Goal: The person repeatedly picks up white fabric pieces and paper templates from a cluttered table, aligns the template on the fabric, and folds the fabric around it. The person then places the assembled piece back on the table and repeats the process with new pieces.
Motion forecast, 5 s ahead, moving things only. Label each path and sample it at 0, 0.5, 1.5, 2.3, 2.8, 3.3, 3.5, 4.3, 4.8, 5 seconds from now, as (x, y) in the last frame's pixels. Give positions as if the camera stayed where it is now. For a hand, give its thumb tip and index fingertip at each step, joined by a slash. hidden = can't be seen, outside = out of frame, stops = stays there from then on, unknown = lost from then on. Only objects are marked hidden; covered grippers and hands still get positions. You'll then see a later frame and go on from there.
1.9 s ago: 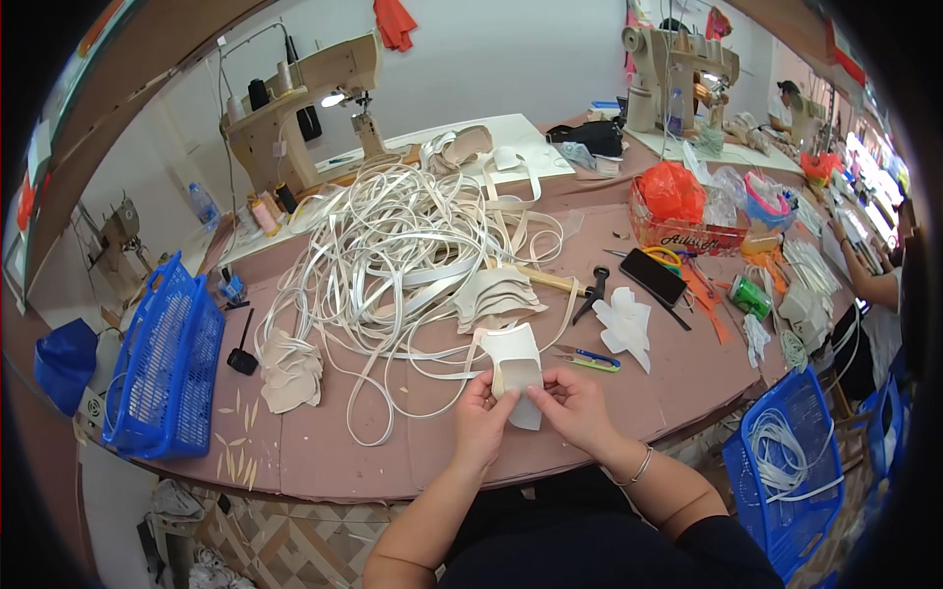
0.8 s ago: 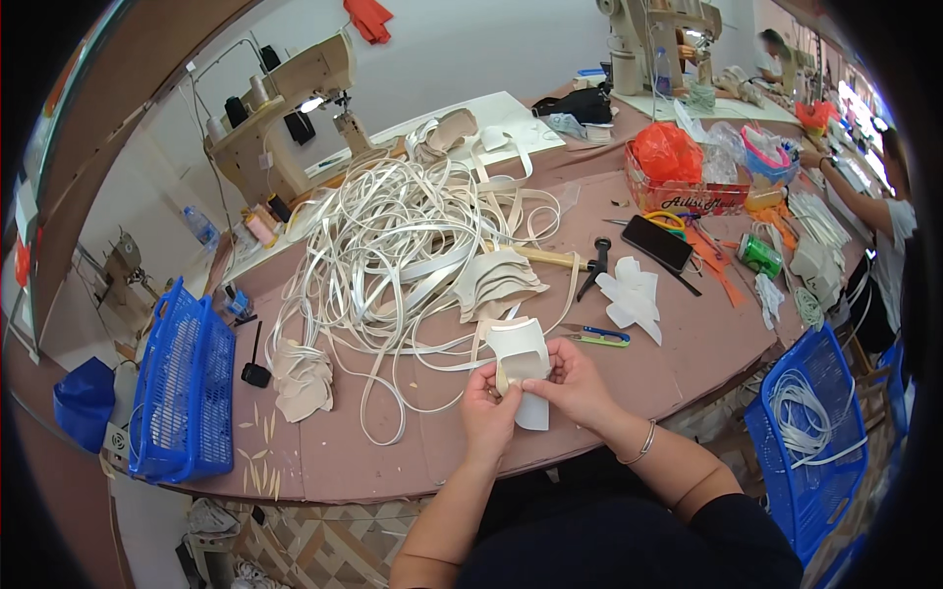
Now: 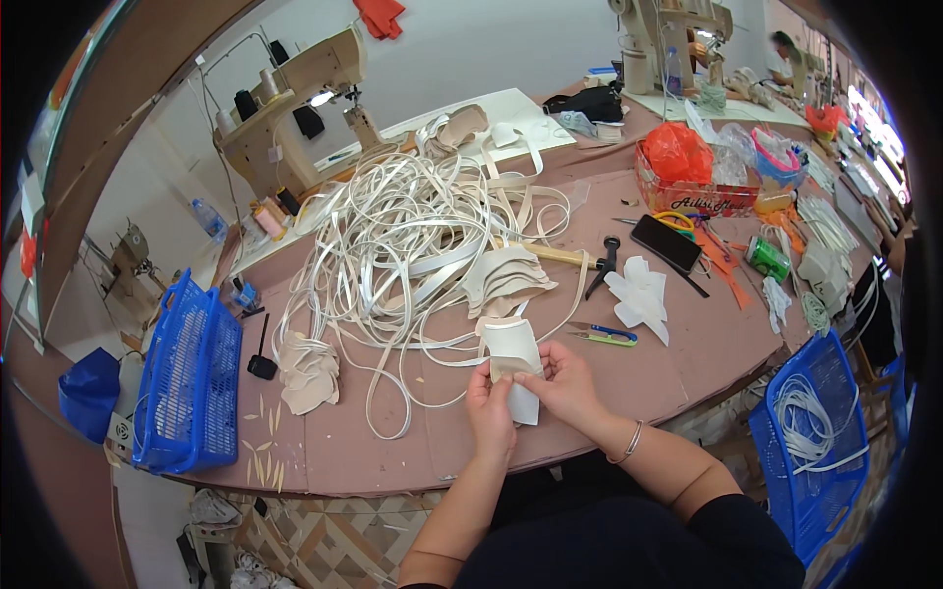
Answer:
left hand: (508, 371)/(502, 356) (515, 372)/(507, 355) (522, 377)/(512, 351) (519, 379)/(503, 351) (509, 370)/(491, 352) (502, 370)/(483, 354) (504, 367)/(483, 353) (508, 358)/(491, 341) (507, 356)/(494, 355) (504, 351)/(487, 334)
right hand: (520, 376)/(527, 358) (523, 372)/(532, 355) (551, 386)/(543, 378) (530, 364)/(533, 353) (524, 365)/(535, 339) (512, 372)/(517, 346) (513, 363)/(516, 352) stops

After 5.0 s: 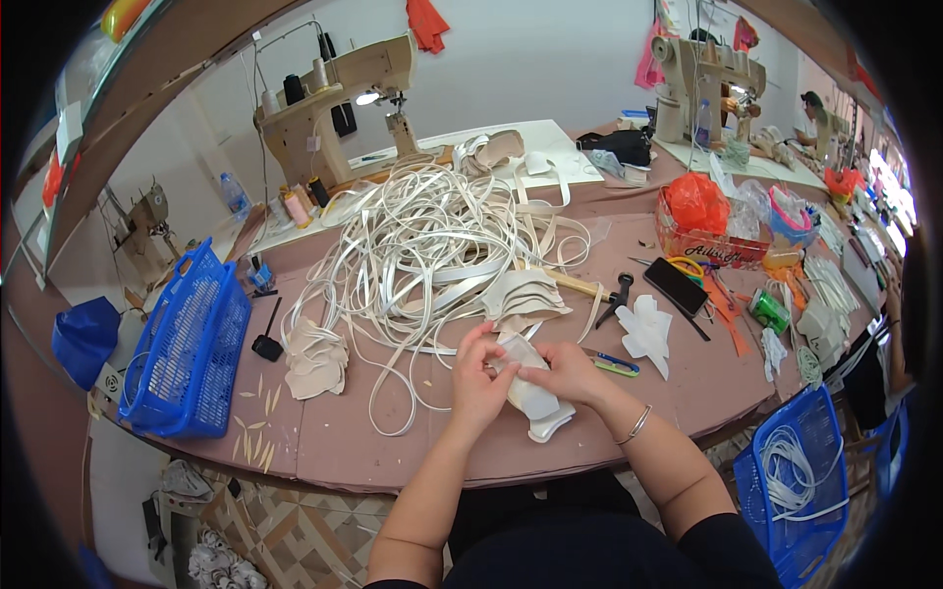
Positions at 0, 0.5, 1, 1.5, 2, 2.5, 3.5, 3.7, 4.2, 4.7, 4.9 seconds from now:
cream fabric piece with white backing sheet: (533, 386) (536, 396) (511, 347) (538, 352) (535, 393) (537, 401) (540, 405) (540, 407) (536, 394) (531, 382) (527, 379)
left hand: (514, 365)/(500, 347) (522, 372)/(498, 335) (475, 357)/(471, 352) (520, 389)/(506, 377) (538, 381)/(523, 357) (527, 374)/(523, 358) (531, 381)/(530, 365) (532, 383)/(528, 366) (529, 389)/(527, 371) (528, 380)/(521, 369) (525, 376)/(517, 365)
right hand: (524, 375)/(523, 366) (526, 385)/(525, 377) (560, 319)/(555, 300) (535, 361)/(544, 333) (541, 389)/(540, 373) (536, 385)/(536, 370) (544, 386)/(545, 379) (543, 386)/(543, 380) (538, 372)/(543, 364) (539, 378)/(539, 359) (540, 377)/(539, 358)

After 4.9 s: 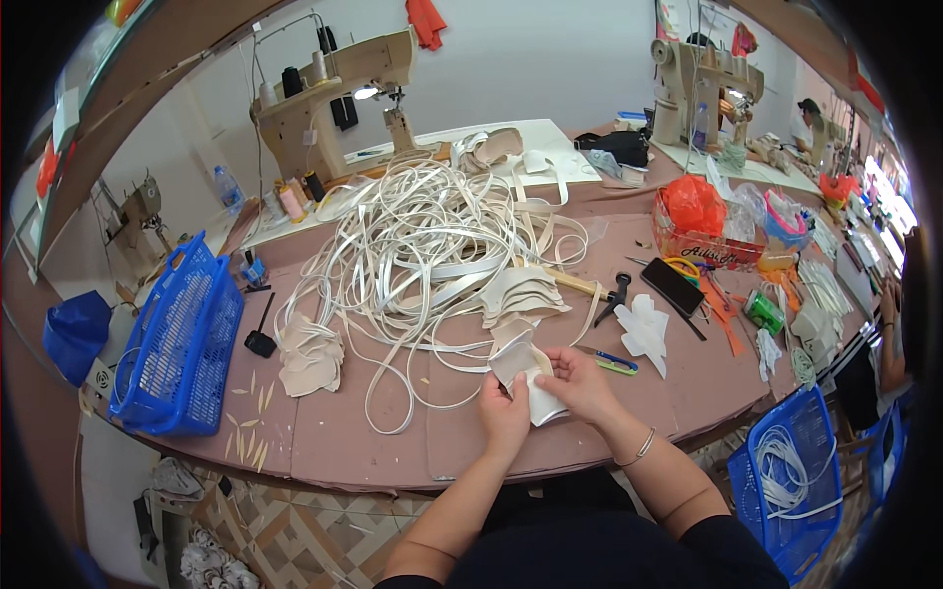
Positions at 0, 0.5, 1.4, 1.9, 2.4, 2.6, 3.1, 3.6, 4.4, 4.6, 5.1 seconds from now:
cream fabric piece with white backing sheet: (526, 377) (526, 353) (543, 337) (547, 352) (553, 351) (551, 356) (533, 390) (533, 377) (559, 377) (551, 387) (562, 384)
left hand: (523, 374)/(515, 363) (515, 367)/(503, 357) (536, 363)/(533, 350) (516, 359)/(526, 350) (543, 367)/(531, 350) (544, 371)/(543, 355) (526, 379)/(540, 372) (531, 400)/(532, 394) (547, 376)/(536, 376) (549, 403)/(551, 386) (545, 417)/(553, 395)
right hand: (539, 374)/(538, 356) (529, 377)/(539, 351) (561, 344)/(556, 346) (554, 347)/(550, 333) (556, 350)/(562, 335) (556, 350)/(559, 341) (550, 355)/(550, 343) (562, 393)/(561, 386) (577, 371)/(568, 368) (573, 382)/(569, 377) (566, 409)/(569, 393)

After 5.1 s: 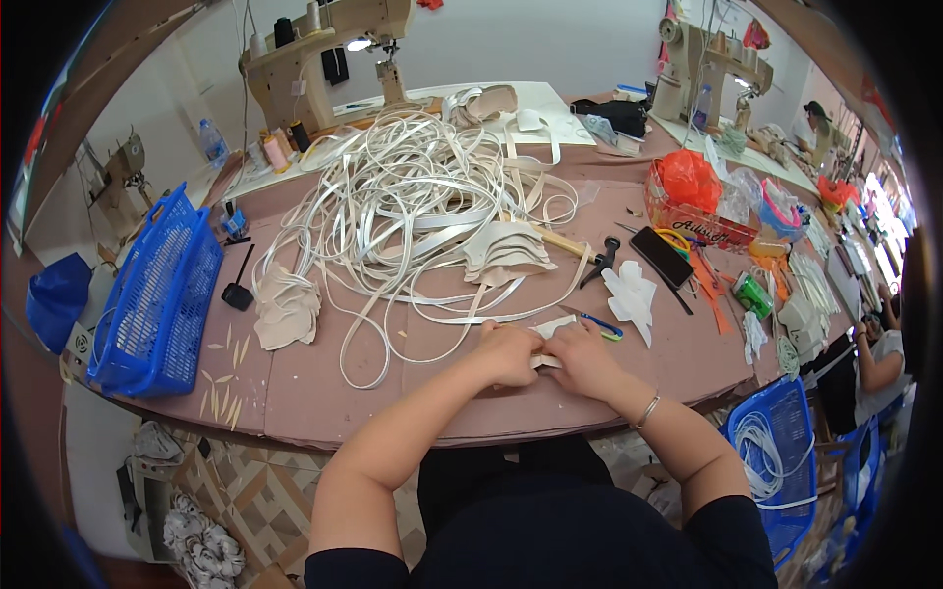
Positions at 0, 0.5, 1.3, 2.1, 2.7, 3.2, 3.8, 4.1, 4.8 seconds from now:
cream fabric piece with white backing sheet: (545, 345) (524, 344) (511, 340) (503, 344) (498, 346) (508, 345) (506, 342) (510, 338) (520, 339)
left hand: (526, 378)/(535, 356) (512, 413)/(520, 359) (501, 377)/(489, 364) (487, 366)/(476, 375) (503, 392)/(497, 363) (510, 386)/(504, 360) (511, 386)/(515, 360) (526, 392)/(519, 359) (526, 385)/(526, 356)
right hand: (548, 371)/(552, 355) (526, 361)/(516, 358) (505, 346)/(514, 335) (500, 357)/(510, 339) (499, 361)/(506, 342) (512, 359)/(521, 342) (522, 358)/(528, 342) (526, 352)/(522, 336) (535, 344)/(542, 333)

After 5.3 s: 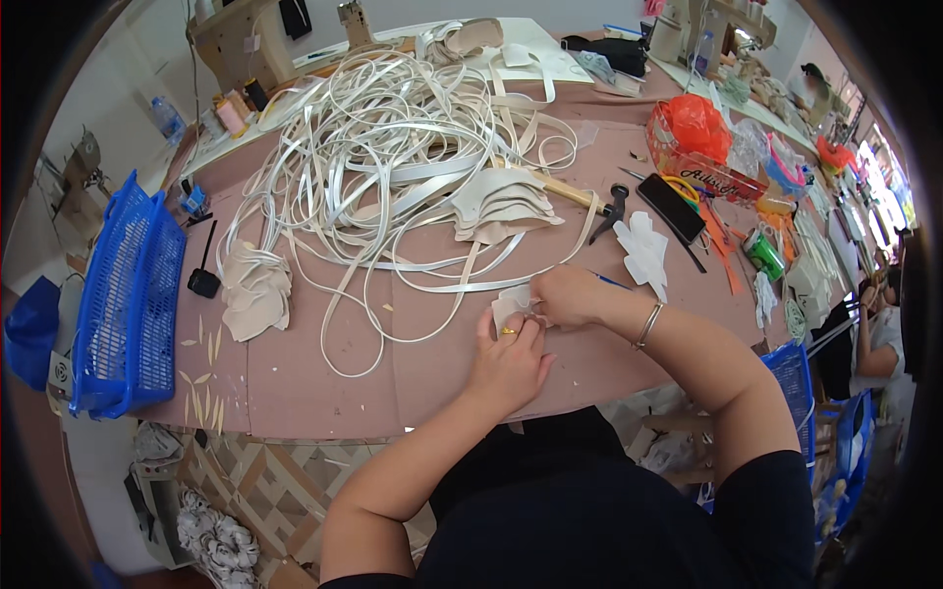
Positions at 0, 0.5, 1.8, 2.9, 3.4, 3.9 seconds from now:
cream fabric piece with white backing sheet: (520, 306) (534, 303) (542, 299) (545, 292) stops
left hand: (548, 359)/(543, 323) (550, 356)/(545, 325) (566, 356)/(554, 321) (575, 344)/(562, 311) stops
right hand: (542, 312)/(546, 298) (558, 310)/(560, 302) (570, 315)/(569, 304) (581, 309)/(572, 287) (589, 305)/(583, 291) (593, 320)/(595, 300)

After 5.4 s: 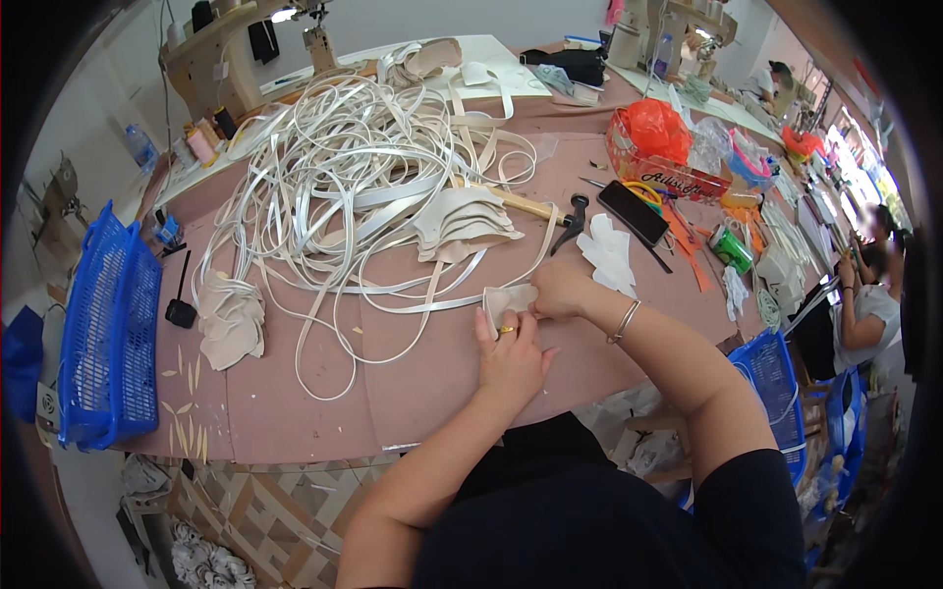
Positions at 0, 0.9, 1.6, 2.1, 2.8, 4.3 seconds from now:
left hand: (553, 352)/(532, 316) (556, 349)/(539, 314) (560, 349)/(545, 316) (558, 348)/(544, 314) (547, 344)/(543, 317) (524, 328)/(513, 307)
right hand: (535, 309)/(545, 296) (547, 298)/(560, 295) (559, 311)/(569, 300) (558, 320)/(567, 305) (557, 338)/(552, 310) (531, 304)/(520, 293)

